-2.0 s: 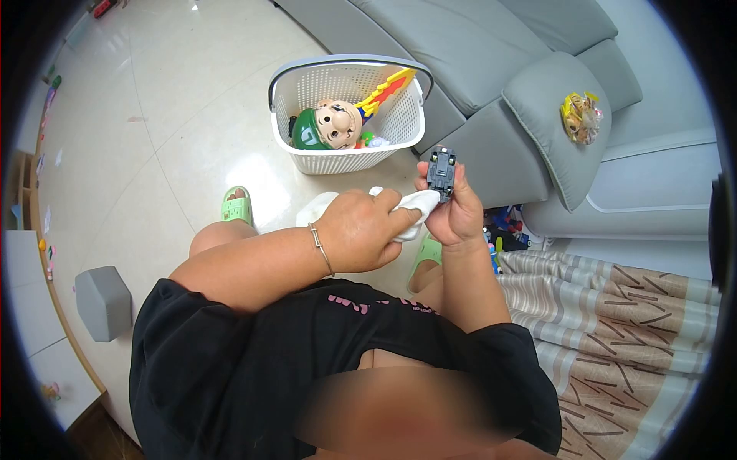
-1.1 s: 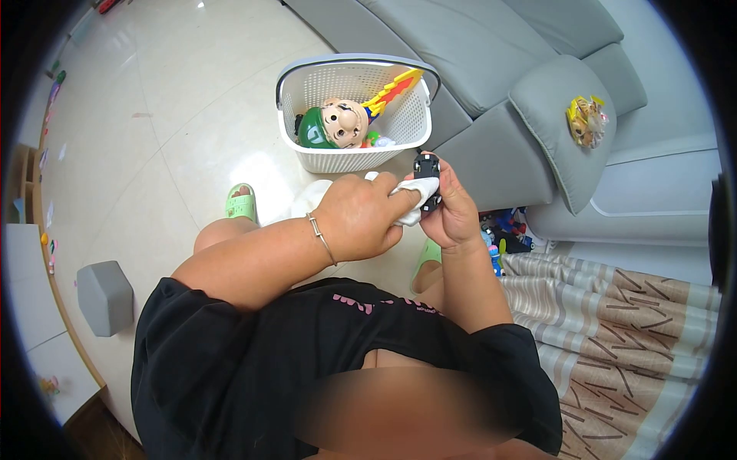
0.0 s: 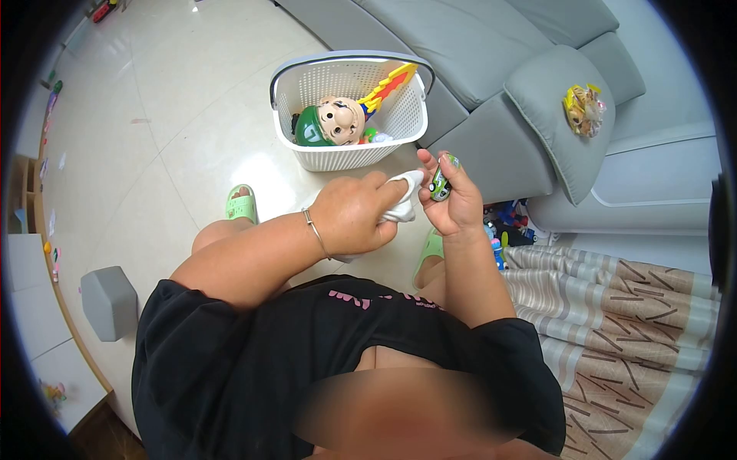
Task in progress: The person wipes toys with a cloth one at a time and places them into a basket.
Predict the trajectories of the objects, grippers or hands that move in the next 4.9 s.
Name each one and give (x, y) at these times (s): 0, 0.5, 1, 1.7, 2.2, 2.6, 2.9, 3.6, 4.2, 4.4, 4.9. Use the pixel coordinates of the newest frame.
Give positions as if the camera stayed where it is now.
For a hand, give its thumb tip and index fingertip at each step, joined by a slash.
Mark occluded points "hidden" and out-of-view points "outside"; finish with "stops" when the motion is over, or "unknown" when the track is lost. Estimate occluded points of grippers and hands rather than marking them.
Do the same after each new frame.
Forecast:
white cloth: (402, 198) (409, 196) (413, 198) (401, 184) (404, 191) (407, 192) (409, 196) (404, 190) (400, 216) (395, 237) (287, 197)
green toy car: (442, 178) (429, 169) (428, 171) (418, 181) (420, 166) (417, 168) (416, 172) (424, 183) (432, 166) (418, 150) (380, 127)
left hand: (388, 220)/(405, 184) (393, 225)/(412, 197) (392, 224)/(415, 198) (387, 210)/(398, 172) (385, 218)/(404, 188) (389, 219)/(410, 192) (387, 223)/(410, 198) (385, 210)/(403, 177) (383, 239)/(403, 212) (376, 260)/(402, 230) (350, 238)/(373, 207)
right hand: (451, 158)/(435, 149) (448, 160)/(425, 142) (444, 166)/(421, 147) (427, 179)/(411, 151) (451, 161)/(413, 145) (447, 163)/(409, 149) (447, 162)/(409, 151) (440, 165)/(413, 156) (453, 152)/(428, 144) (419, 144)/(410, 137) (389, 126)/(388, 125)

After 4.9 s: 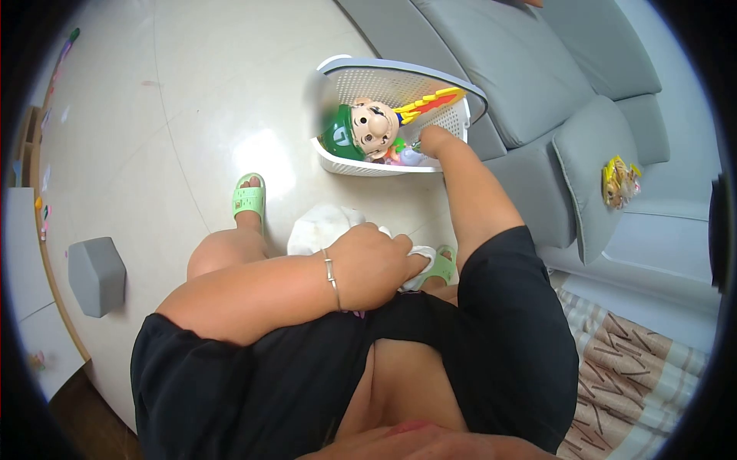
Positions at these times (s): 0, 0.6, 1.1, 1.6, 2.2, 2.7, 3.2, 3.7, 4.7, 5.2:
white cloth: (328, 230) (333, 218) (425, 273) (435, 254) (416, 243) (460, 248) (468, 248) (473, 244) (474, 257) (462, 249)
orange toy pumpkin: (461, 261) (461, 261) (461, 261) (462, 261) (452, 276) (521, 244) (499, 222) (488, 226) (484, 228) (490, 237)
left hand: (392, 287)/(421, 260) (386, 273)/(411, 253) (416, 278)/(435, 261) (431, 260)/(440, 250) (409, 257)/(422, 244) (463, 258)/(468, 236) (462, 277)/(488, 226) (464, 281)/(479, 238) (457, 280)/(481, 247) (458, 278)/(460, 235)
right hand: (426, 148)/(424, 144) (439, 137)/(443, 127) (465, 297)/(471, 300) (458, 270)/(466, 256) (448, 273)/(453, 273) (526, 250)/(533, 236) (530, 234)/(503, 194) (524, 217)/(485, 201) (521, 226)/(484, 206) (486, 251)/(503, 197)

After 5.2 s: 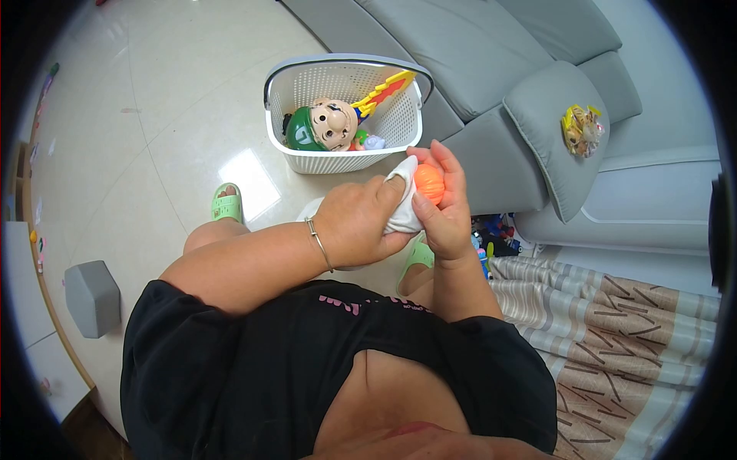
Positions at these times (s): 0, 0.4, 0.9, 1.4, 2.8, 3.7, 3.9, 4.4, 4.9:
white cloth: (402, 201) (411, 213) (410, 212) (406, 224) (397, 211) (406, 209) (400, 201) (400, 205) (408, 226)
orange toy pumpkin: (427, 184) (440, 177) (444, 179) (438, 178) (413, 184) (416, 184) (431, 191) (426, 197) (421, 190)
left hand: (404, 233)/(397, 188) (408, 242)/(406, 200) (403, 238)/(424, 188) (400, 251)/(427, 199) (393, 238)/(404, 191) (395, 235)/(408, 194) (392, 232)/(397, 192) (394, 235)/(399, 194) (395, 254)/(413, 215)
right hand: (419, 194)/(433, 143) (423, 188)/(446, 147) (435, 200)/(446, 153) (441, 199)/(443, 146) (436, 175)/(409, 153) (450, 171)/(414, 155) (459, 181)/(425, 156) (463, 177)/(417, 164) (467, 173)/(412, 169)

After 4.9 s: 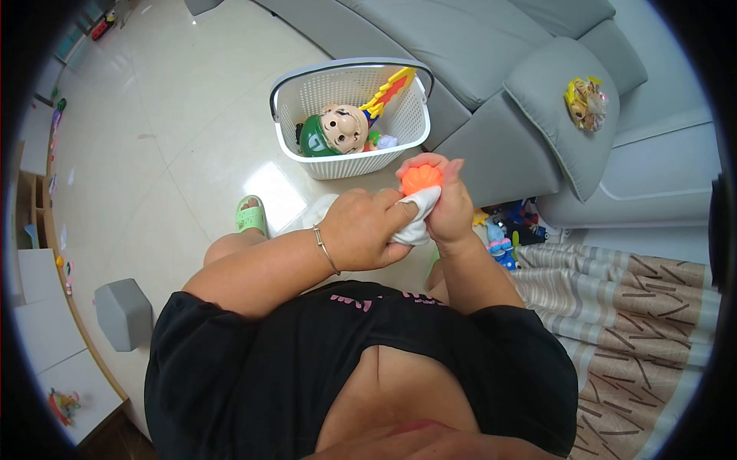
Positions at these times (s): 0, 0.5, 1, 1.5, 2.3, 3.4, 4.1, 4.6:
white cloth: (413, 217) (395, 201) (376, 196) (366, 227) (362, 220) (382, 183) (369, 208) (368, 212)
orange toy pumpkin: (421, 181) (424, 182) (418, 169) (399, 187) (396, 190) (407, 174) stops
left hand: (404, 246)/(417, 207) (401, 222)/(399, 189) (380, 173)/(395, 151) (388, 167)/(390, 151) (388, 157)/(395, 155) (399, 183)/(397, 165) (398, 174)/(404, 161) (390, 162)/(393, 150)
right hand: (465, 159)/(412, 162) (418, 190)/(410, 149) (404, 189)/(414, 146) (373, 217)/(394, 158) (376, 213)/(389, 167) (392, 191)/(390, 167) (392, 199)/(393, 166) (394, 187)/(397, 152)

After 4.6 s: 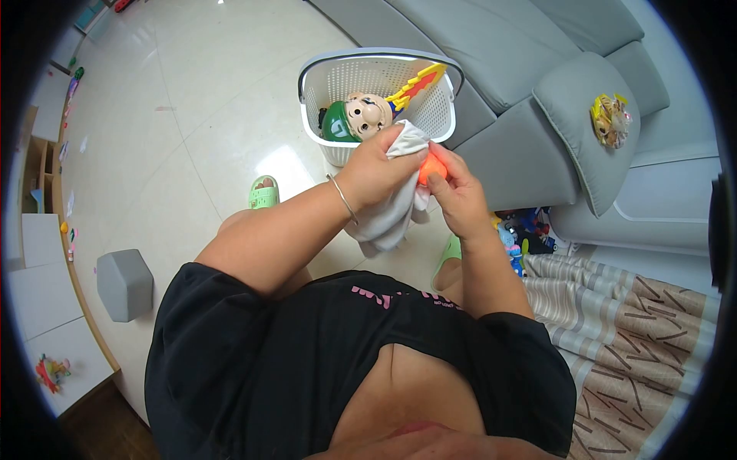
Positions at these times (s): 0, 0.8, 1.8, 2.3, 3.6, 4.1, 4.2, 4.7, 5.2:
white cloth: (394, 200) (385, 202) (316, 197) (315, 172) (408, 249) (417, 259) (421, 259) (410, 250) (388, 229)
orange toy pumpkin: (432, 170) (425, 170) (419, 121) (402, 122) stops
black toy car: hidden hidden hidden hidden (478, 282) (475, 283) (474, 283) (494, 277) (589, 227)
orange toy carrot: hidden hidden hidden hidden (470, 279) (466, 277) (466, 279) (499, 281) (601, 247)
left hand: (421, 153)/(424, 141) (413, 142)/(420, 136) (398, 236)/(396, 220) (392, 200)/(390, 184) (420, 234)/(414, 220) (423, 251)/(418, 233) (427, 253)/(421, 236) (424, 234)/(413, 218) (408, 181)/(411, 170)
right hand: (423, 178)/(428, 144) (419, 194)/(432, 146) (415, 126)/(418, 107) (422, 110)/(423, 98) (468, 280)/(473, 281) (463, 282)/(466, 282) (468, 283)/(470, 283) (492, 279)/(496, 278) (594, 254)/(599, 221)

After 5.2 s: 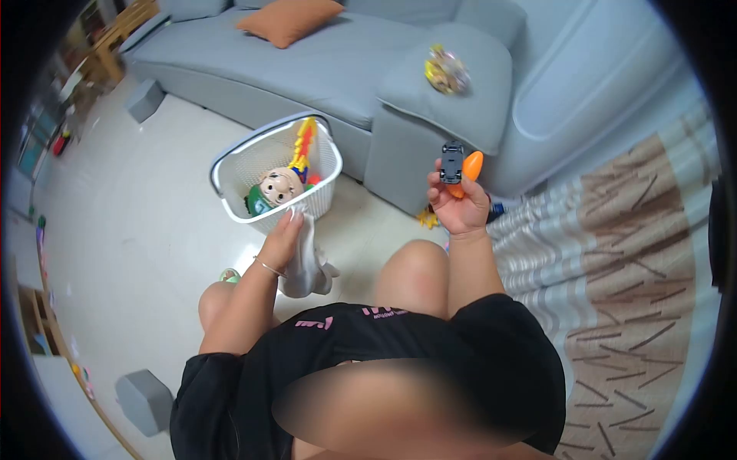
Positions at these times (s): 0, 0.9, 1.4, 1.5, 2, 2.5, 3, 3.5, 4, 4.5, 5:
white cloth: (305, 260) (277, 183) (280, 191) (284, 194) (275, 223) (273, 204) (290, 203) (274, 236) (276, 220) (288, 197) (285, 247)
black toy car: (451, 163) (301, 200) (306, 203) (309, 201) (302, 196) (301, 208) (289, 185) (303, 195) (303, 204) (303, 184) (303, 202)
orange toy carrot: (470, 170) (304, 180) (309, 187) (311, 187) (312, 186) (308, 191) (312, 184) (318, 188) stops
left hand: (299, 217)/(304, 209) (285, 190)/(280, 181) (284, 196)/(284, 182) (288, 201)/(288, 184) (276, 183)/(279, 172) (284, 195)/(286, 187) (296, 214)/(295, 195) (280, 193)/(281, 182) (283, 194)/(284, 186) (298, 205)/(293, 190) (281, 192)/(285, 183)
right hand: (464, 179)/(455, 153) (302, 191)/(288, 181) (308, 188)/(292, 186) (305, 186)/(294, 182) (314, 190)/(298, 187) (307, 202)/(294, 190) (307, 191)/(293, 187) (304, 203)/(302, 183) (304, 201)/(304, 182) (302, 208)/(304, 177) (301, 208)/(305, 182)

